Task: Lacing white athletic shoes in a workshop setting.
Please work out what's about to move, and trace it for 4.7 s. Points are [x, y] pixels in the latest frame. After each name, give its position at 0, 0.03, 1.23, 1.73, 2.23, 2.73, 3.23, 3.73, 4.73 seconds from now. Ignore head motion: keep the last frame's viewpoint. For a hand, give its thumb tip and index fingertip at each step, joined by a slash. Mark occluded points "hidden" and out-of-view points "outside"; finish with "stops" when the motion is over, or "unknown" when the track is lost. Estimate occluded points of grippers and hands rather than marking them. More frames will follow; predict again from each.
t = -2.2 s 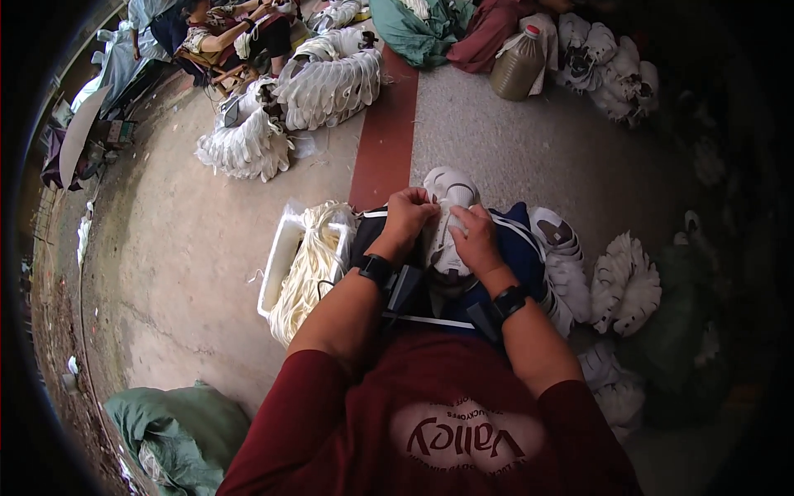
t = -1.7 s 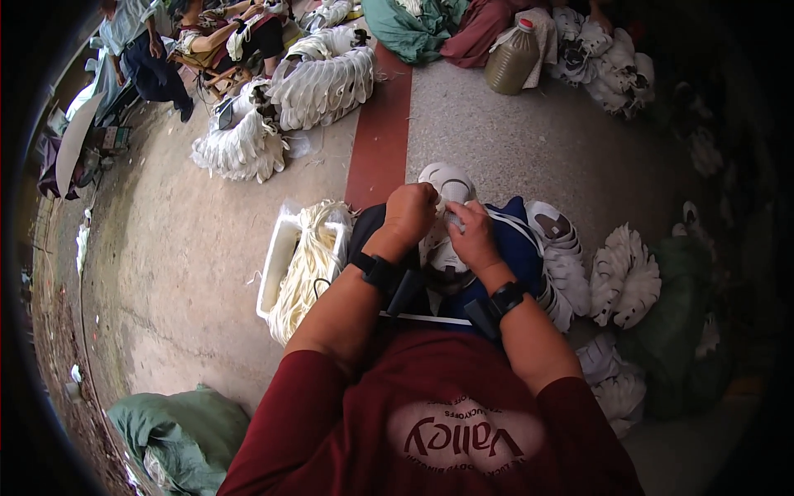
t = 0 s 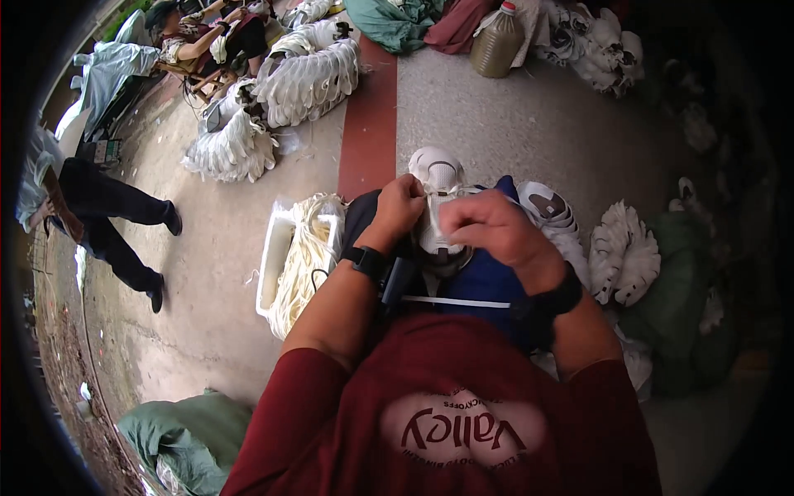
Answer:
flat white shoelace: [444, 196] [450, 209] [457, 211] [454, 212] [515, 209] [595, 323] [526, 256] [527, 263] [591, 232]
left hand: [421, 195]/[418, 192] [422, 197]/[419, 194] [449, 221]/[449, 214] [444, 220]/[446, 216] [451, 253]/[454, 221] [422, 193]/[419, 188] [432, 182]/[431, 190] [438, 183]/[433, 190] [416, 184]/[413, 163]
right hand: [453, 226]/[450, 228] [477, 217]/[473, 220] [458, 223]/[458, 229] [455, 233]/[450, 237] [638, 160]/[627, 175] unknown

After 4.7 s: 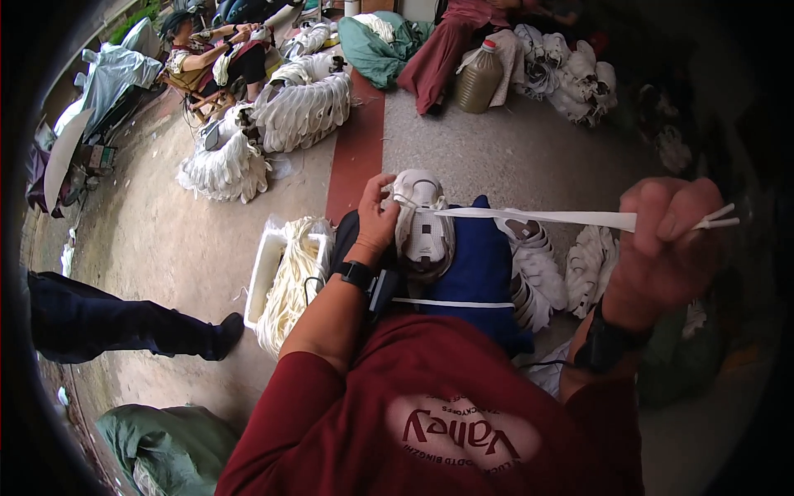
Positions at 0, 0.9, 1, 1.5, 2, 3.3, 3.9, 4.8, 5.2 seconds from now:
flat white shoelace: [546, 216] [437, 242] [437, 243] [435, 263] [429, 255] [428, 237] [437, 218] [423, 219] [426, 210]
left hand: [401, 200]/[399, 181] [449, 260]/[436, 258] [449, 259]/[436, 257] [450, 260]/[438, 261] [451, 289]/[438, 300] [460, 282]/[441, 284] [456, 259]/[437, 266] [378, 227]/[372, 217] [418, 203]/[412, 200]
right hand: [703, 237]/[670, 224] [436, 203]/[440, 205] [434, 201]/[439, 204] [420, 204]/[435, 216] [436, 198]/[440, 208] [440, 219]/[442, 219] [433, 235]/[433, 229] [456, 232]/[465, 228] [444, 209]/[450, 207]

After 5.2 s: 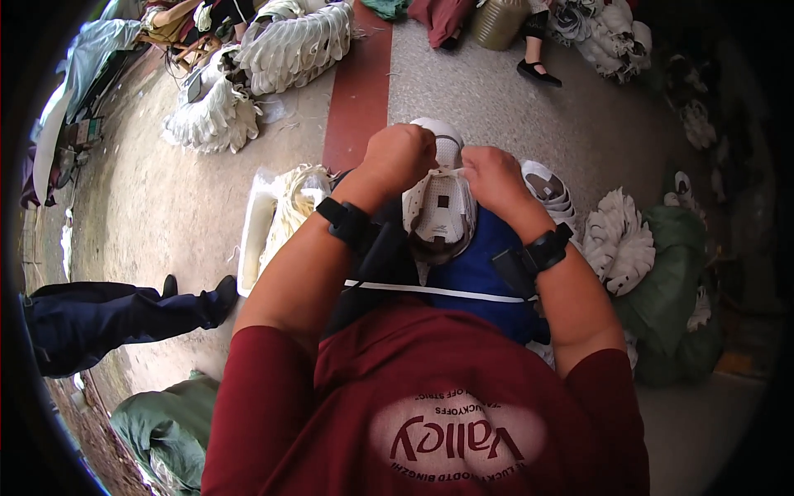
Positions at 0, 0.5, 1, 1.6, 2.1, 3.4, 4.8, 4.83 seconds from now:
white athletic shoe: [439, 195] [437, 190] [436, 189] [436, 189] [436, 189] [436, 190] [431, 175] [430, 174]
flat white shoelace: [442, 174] [437, 181] [438, 179] [433, 176] [438, 180] [442, 174] [454, 163] [455, 162]
left hand: [433, 164]/[424, 160] [403, 190]/[405, 186] [338, 195]/[335, 195] [213, 296]/[212, 298] [302, 228]/[293, 241] [409, 182]/[401, 187] [449, 191]/[443, 188] [447, 190]/[442, 188]
right hand: [465, 173]/[472, 171] [476, 200]/[468, 194] [522, 202]/[518, 199] [635, 302]/[633, 306] [563, 252]/[565, 258] [470, 176]/[472, 176] [457, 186]/[455, 185] [457, 186]/[454, 185]

